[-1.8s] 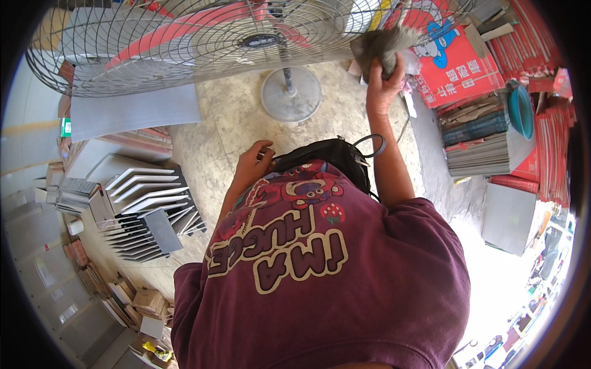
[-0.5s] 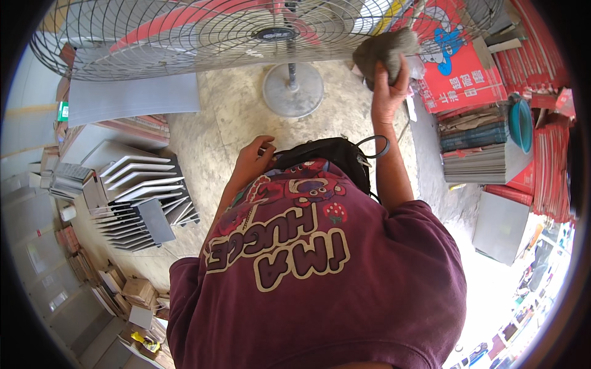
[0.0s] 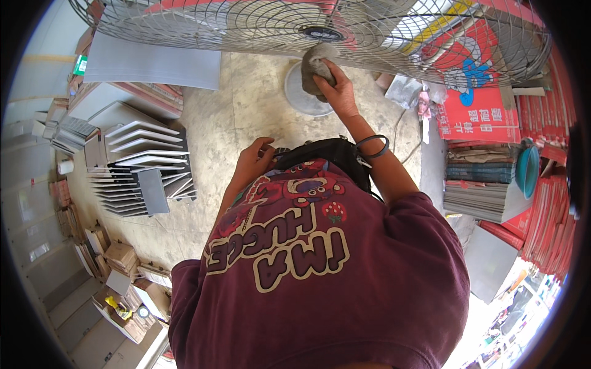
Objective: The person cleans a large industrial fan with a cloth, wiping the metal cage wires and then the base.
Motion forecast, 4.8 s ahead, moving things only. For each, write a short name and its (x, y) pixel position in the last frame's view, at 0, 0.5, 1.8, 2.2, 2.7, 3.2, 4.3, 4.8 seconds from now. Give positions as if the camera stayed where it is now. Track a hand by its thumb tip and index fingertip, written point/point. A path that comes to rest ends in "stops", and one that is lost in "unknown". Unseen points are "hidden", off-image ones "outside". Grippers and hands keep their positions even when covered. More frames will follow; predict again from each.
gray-brown cleaning cloth: (317, 70) (330, 68) (366, 64) (434, 48) (386, 95) (465, 70) (324, 120) (409, 84)
left hand: (273, 151)/(271, 141) (280, 146)/(280, 137) (288, 147)/(289, 137) (292, 147)/(292, 137) (299, 150)/(299, 140) (296, 149)/(297, 139) (307, 120)/(319, 111) (312, 127)/(321, 114)
right hand: (316, 78)/(322, 61) (343, 70)/(346, 55) (380, 75)/(387, 57) (440, 77)/(467, 61) (396, 101)/(402, 89) (462, 96)/(490, 90) (336, 126)/(334, 111) (404, 108)/(424, 84)

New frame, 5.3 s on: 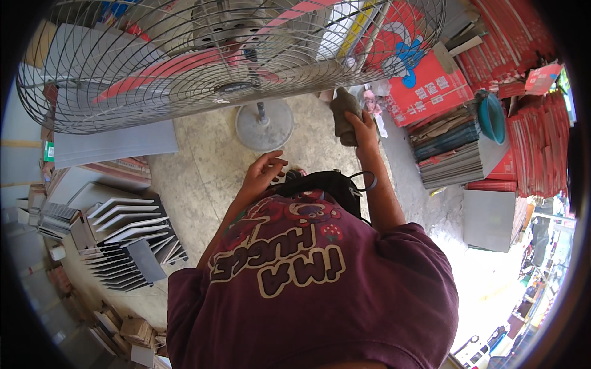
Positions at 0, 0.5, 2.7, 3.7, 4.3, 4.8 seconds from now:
gray-brown cleaning cloth: (346, 115) (410, 72) (386, 98) (383, 94) (450, 59) outside
left hand: (278, 165)/(281, 153) (287, 155)/(289, 143) (303, 152)/(301, 142) (304, 156)/(303, 146) stops
right hand: (345, 113)/(349, 107) (413, 93)/(425, 64) (390, 102)/(395, 94) (384, 97)/(384, 91) (452, 72)/(457, 52) (467, 19)/outside

